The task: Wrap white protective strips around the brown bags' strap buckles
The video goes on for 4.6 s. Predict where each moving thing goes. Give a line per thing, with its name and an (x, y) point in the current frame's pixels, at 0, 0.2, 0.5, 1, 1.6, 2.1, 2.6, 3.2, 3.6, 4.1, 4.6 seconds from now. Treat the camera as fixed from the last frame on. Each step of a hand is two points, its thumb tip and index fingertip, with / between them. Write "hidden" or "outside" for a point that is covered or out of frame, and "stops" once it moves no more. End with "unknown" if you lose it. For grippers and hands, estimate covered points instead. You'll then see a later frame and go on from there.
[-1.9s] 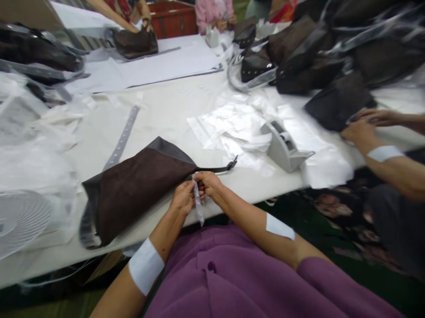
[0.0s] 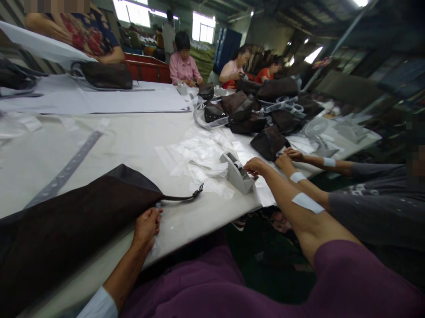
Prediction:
brown suede bag with buckle strap: (83, 225) (83, 225) (83, 225) (83, 225) (83, 225) (82, 227) (63, 233) (54, 239) (57, 238) (75, 231) (79, 226)
white protective strip: (157, 237) (157, 237) (157, 235) (157, 235) (151, 246) (152, 242) (148, 249) (153, 233) (154, 232) (157, 249) (153, 247)
piece of clear tape: hidden hidden (248, 161) (259, 181) (259, 192) (156, 220) (152, 222) (155, 222) stops
left hand: (162, 207)/(161, 211) (161, 207)/(161, 210) (161, 207)/(161, 210) (163, 208)/(161, 210) (160, 208)/(156, 213) (157, 217)/(155, 220) unknown

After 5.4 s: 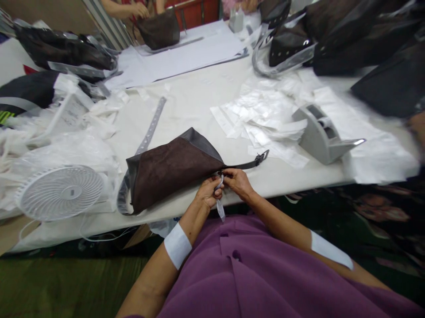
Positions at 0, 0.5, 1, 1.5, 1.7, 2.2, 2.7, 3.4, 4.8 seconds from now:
white protective strip: (220, 199) (220, 198) (221, 197) (236, 192) (238, 191) (238, 194) (230, 183) (240, 196) (224, 184)
left hand: (225, 179)/(221, 180) (221, 176)/(217, 176) (220, 177)/(212, 175) (217, 181)/(219, 179) (219, 184)/(219, 184) (216, 180)/(215, 183) (231, 172)/(232, 174) (213, 188)/(214, 182) (226, 178)/(227, 181)
right hand: (224, 178)/(219, 175) (230, 177)/(229, 173) (219, 180)/(220, 185) (221, 177)/(224, 179) (222, 176)/(225, 179) (224, 178)/(226, 181) (229, 181)/(229, 185) (226, 183)/(225, 181) (229, 182)/(227, 186)

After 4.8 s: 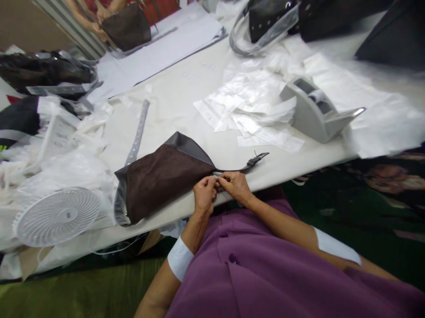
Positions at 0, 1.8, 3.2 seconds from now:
brown suede bag with buckle strap: (163, 176) (162, 178) (194, 162)
white protective strip: (218, 181) (225, 201) (244, 179)
left hand: (214, 177)/(217, 179) (198, 198)/(201, 179) (150, 197)/(144, 189)

